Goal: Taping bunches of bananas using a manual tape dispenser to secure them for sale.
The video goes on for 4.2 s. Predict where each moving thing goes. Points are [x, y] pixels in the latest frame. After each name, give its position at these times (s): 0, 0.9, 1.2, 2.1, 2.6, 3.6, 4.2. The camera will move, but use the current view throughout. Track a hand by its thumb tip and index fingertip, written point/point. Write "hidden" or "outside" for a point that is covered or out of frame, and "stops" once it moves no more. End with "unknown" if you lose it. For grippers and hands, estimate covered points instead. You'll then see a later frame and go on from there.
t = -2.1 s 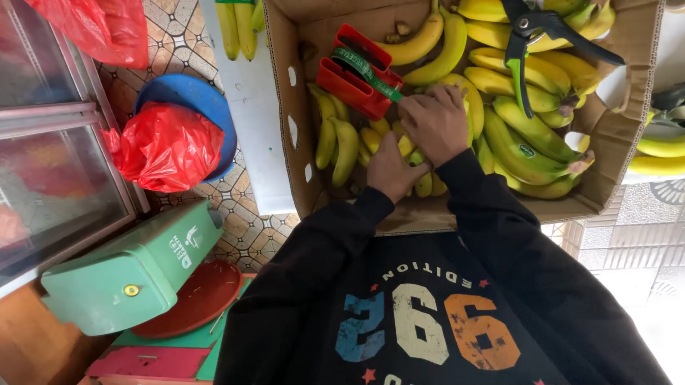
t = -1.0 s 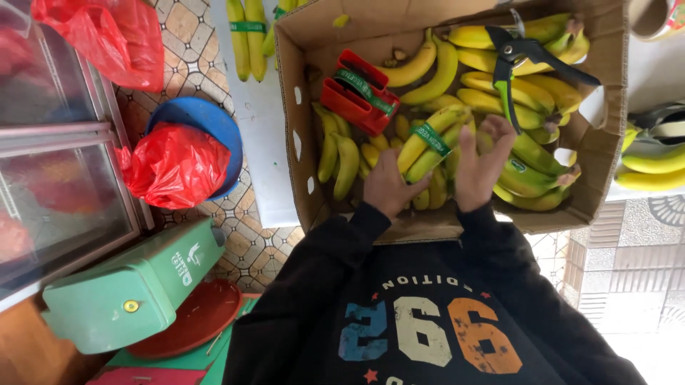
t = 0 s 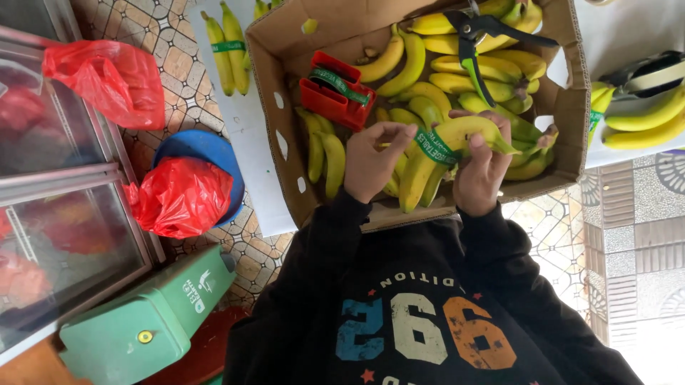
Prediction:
taped pair of bananas: [441, 152] [449, 156] [448, 156] [455, 158] [457, 160] [443, 146] [447, 152]
left hand: [413, 128]/[412, 132] [409, 126]/[413, 132] [423, 132]/[422, 136] [447, 162]/[441, 156] [449, 195]/[450, 176] [445, 177]/[448, 165] [452, 195]/[454, 191]
right hand: [478, 130]/[475, 121] [478, 134]/[481, 130] [475, 135]/[477, 131] [470, 134]/[474, 122] [467, 138]/[469, 136] [474, 116]/[471, 118] [476, 124]/[474, 122]

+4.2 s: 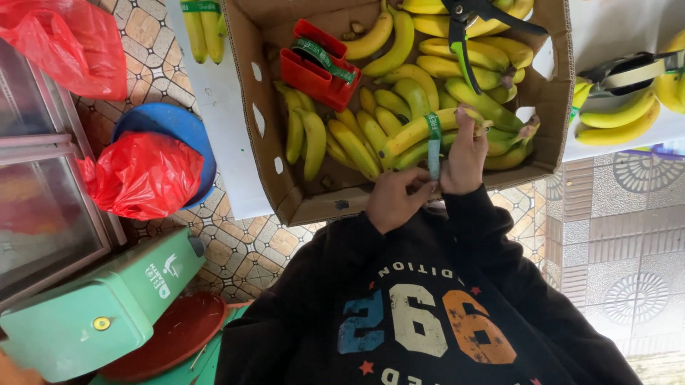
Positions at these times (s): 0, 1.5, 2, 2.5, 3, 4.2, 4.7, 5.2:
taped pair of bananas: [430, 136] [422, 145] [418, 142] [415, 134] [423, 139] [427, 136] [432, 135] [432, 131]
left hand: [432, 180]/[435, 177] [407, 125]/[408, 145] [409, 125]/[407, 141] [396, 124]/[399, 120] [409, 116]/[415, 111] [405, 115]/[403, 122] [401, 107]/[396, 111] [412, 103]/[405, 109]
right hand: [460, 108]/[458, 107] [444, 122]/[450, 114] [435, 118]/[443, 108] [433, 113]/[440, 101] [457, 120]/[458, 106] [453, 119]/[456, 106] [457, 117]/[459, 107] [457, 111]/[461, 102]

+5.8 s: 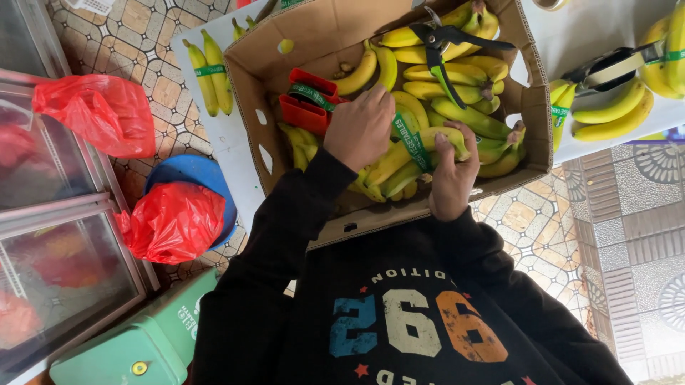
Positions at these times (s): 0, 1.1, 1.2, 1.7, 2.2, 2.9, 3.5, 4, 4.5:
taped pair of bananas: [417, 156] [401, 187] [404, 191] [430, 199] [478, 198] [488, 172] [621, 120] [525, 63] [521, 73]
left hand: [389, 116]/[383, 118] [382, 150]/[422, 191] [366, 158]/[415, 191] [405, 161]/[432, 190] [485, 200]/[478, 189] [501, 171]/[479, 140] [455, 144]/[455, 137] [409, 158]/[414, 154] [320, 178]/[316, 170]
right hand: [439, 133]/[443, 124] [435, 165]/[422, 148] [432, 164]/[417, 150] [449, 174]/[445, 149] [480, 175]/[544, 130] [496, 185]/[486, 167] [584, 144]/[596, 127] [519, 81]/[516, 85] [549, 124]/[548, 118]

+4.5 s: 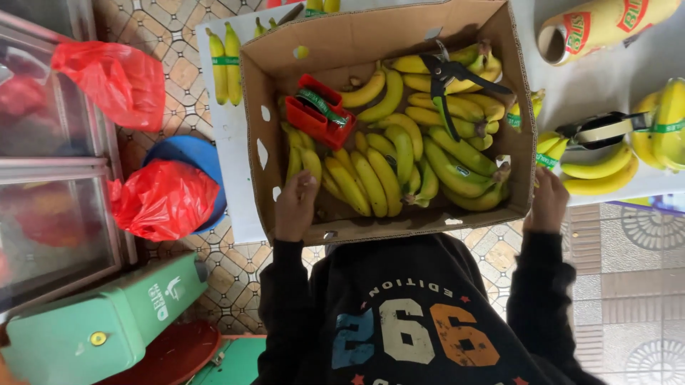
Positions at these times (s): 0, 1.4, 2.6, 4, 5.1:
pair of yellow bananas: [599, 171] [595, 177] [434, 231] [366, 191] [397, 167]
left hand: [313, 179]/[310, 171] [348, 217]/[346, 208] [425, 203]/[423, 175] [359, 162]/[360, 159] [343, 119]/[340, 115]
right hand: [538, 170]/[539, 163] [593, 163]/[627, 182] [441, 224]/[439, 185] [373, 175]/[380, 153] [401, 159]/[402, 150]

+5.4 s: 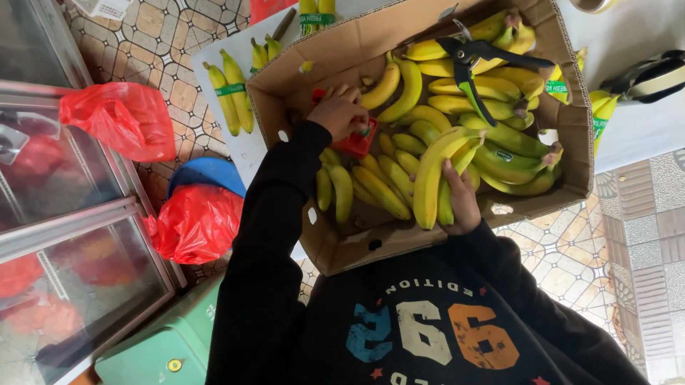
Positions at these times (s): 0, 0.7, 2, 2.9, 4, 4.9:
pair of yellow bananas: [441, 169] [408, 143] [393, 148] [387, 145] [395, 143] [396, 132]
left hand: [370, 127]/[353, 121] [390, 130]/[375, 130] [411, 131]/[394, 139] [402, 115]/[394, 108] [370, 137]/[368, 140] [396, 146]/[393, 142]
right hand: [447, 161]/[444, 150] [405, 126]/[416, 117] [416, 112]/[394, 115] [416, 115]/[389, 114] [420, 118]/[404, 123] [422, 124]/[408, 125]

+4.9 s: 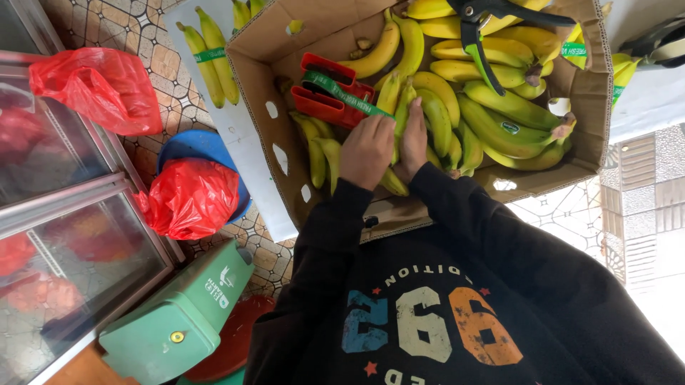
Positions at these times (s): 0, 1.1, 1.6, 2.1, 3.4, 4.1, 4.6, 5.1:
pair of yellow bananas: [394, 109] [372, 112] [385, 107] [387, 106] [391, 109] [398, 111] [398, 113] [393, 108]
left hand: [393, 126]/[391, 121] [395, 122]/[391, 120] [415, 116]/[416, 101] [405, 145]/[400, 124] [406, 137]/[385, 131] [411, 140]/[399, 140] [416, 143]/[395, 139] [399, 143]/[374, 133]
right hand: [422, 100]/[406, 100] [373, 124]/[396, 101] [405, 107]/[401, 91] [393, 114]/[388, 107] [401, 121]/[386, 112] [389, 118]/[401, 89] [388, 120]/[396, 103] [398, 76]/[407, 83]

